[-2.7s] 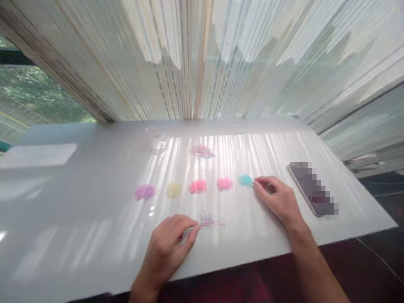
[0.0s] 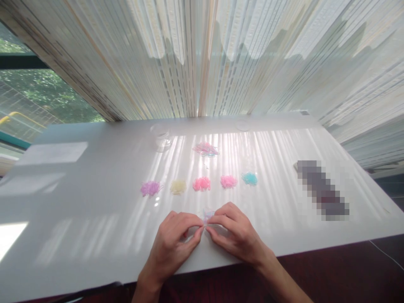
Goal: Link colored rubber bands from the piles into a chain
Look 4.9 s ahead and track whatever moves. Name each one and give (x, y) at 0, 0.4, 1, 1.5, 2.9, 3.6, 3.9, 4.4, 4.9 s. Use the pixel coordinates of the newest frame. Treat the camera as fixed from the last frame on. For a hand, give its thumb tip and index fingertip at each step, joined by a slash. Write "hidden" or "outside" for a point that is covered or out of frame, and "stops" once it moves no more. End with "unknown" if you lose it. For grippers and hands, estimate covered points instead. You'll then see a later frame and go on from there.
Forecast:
left hand: (199, 225)/(203, 228) (202, 227)/(206, 227) (201, 225)/(207, 225) (172, 201)/(173, 201) (196, 213)/(199, 214) (204, 220)/(208, 220) (210, 223)/(213, 224) (208, 222)/(209, 215) (208, 222)/(213, 220)
right hand: (211, 226)/(208, 224) (212, 227)/(209, 226) (217, 223)/(215, 225) (218, 219)/(212, 220) (222, 212)/(217, 215) (216, 221)/(212, 216) (218, 221)/(213, 220) (219, 219)/(215, 222) (219, 217)/(216, 220)

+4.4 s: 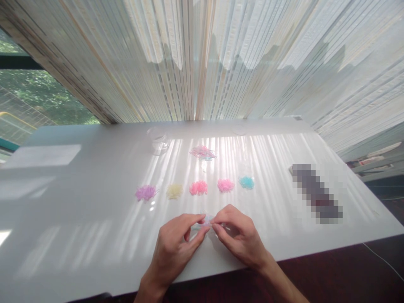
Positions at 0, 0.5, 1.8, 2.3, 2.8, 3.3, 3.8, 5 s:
left hand: (204, 227)/(205, 219) (204, 227)/(209, 225) (203, 226)/(205, 225) (201, 225)/(203, 225) (200, 224)/(202, 224) (169, 205)/(169, 204) (169, 200)/(168, 199) (160, 206)/(163, 200)
right hand: (216, 224)/(211, 227) (215, 221)/(212, 225) (214, 224)/(210, 225) (216, 221)/(212, 223) (216, 219)/(213, 222) (216, 219)/(212, 221) (217, 219)/(213, 222) (224, 213)/(218, 212)

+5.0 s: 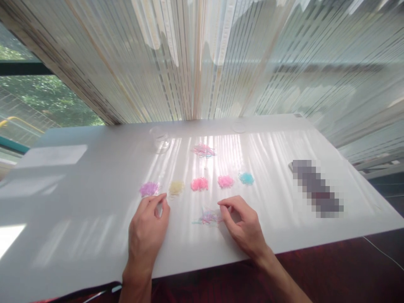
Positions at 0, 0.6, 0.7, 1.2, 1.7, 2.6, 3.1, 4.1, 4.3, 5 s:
left hand: (163, 201)/(166, 196) (161, 198)/(162, 198) (162, 197)/(163, 199) (165, 196)/(164, 198) (190, 209)/(193, 205) (200, 209)/(204, 208) (201, 209)/(204, 210) (207, 214)/(210, 213) (208, 215)/(209, 214) (206, 214)/(208, 210)
right hand: (225, 207)/(219, 206) (224, 208)/(219, 208) (224, 208)/(219, 208) (224, 208)/(219, 208) (229, 204)/(223, 203) (216, 210)/(214, 214) (216, 210)/(212, 210) (215, 215)/(213, 210) (216, 213)/(214, 214) (218, 212)/(214, 213)

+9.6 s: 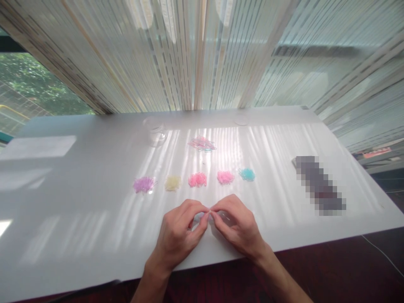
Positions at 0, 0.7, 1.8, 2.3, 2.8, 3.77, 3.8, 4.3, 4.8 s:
small bunch of mixed pastel bands: (209, 216) (209, 216) (209, 216) (209, 216) (209, 216) (209, 216) (209, 216) (198, 217) (200, 218)
left hand: (205, 214)/(208, 214) (204, 213)/(206, 214) (158, 191)/(162, 193) (162, 193)/(165, 194) (163, 196)/(165, 196) (189, 214)/(195, 213) (189, 214)/(195, 214) (188, 213)/(193, 217) (192, 217)/(197, 215)
right hand: (214, 212)/(211, 213) (217, 210)/(215, 212) (219, 215)/(214, 219) (217, 212)/(212, 215) (228, 204)/(221, 204) (215, 218)/(208, 213) (214, 219)/(206, 213) (207, 218)/(201, 215) (208, 216)/(203, 216)

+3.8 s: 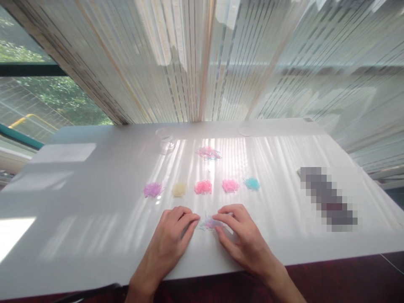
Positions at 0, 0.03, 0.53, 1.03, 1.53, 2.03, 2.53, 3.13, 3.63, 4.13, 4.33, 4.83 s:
left hand: (194, 220)/(200, 220) (194, 220)/(200, 220) (193, 220)/(198, 224) (197, 223)/(202, 221) (197, 221)/(201, 224) (196, 237)/(200, 242) (200, 227)/(204, 229) (203, 222)/(209, 221) (202, 221)/(207, 221) (200, 222)/(205, 221) (198, 221)/(203, 221) (205, 221)/(210, 222)
right hand: (220, 226)/(213, 220) (218, 226)/(211, 220) (212, 225)/(206, 222) (212, 223)/(207, 223) (213, 222)/(208, 224) (216, 222)/(210, 223) (226, 217)/(219, 212) (226, 219)/(212, 215) (231, 224)/(218, 218) (222, 226)/(218, 217) (222, 228)/(218, 217) (218, 220)/(213, 218)

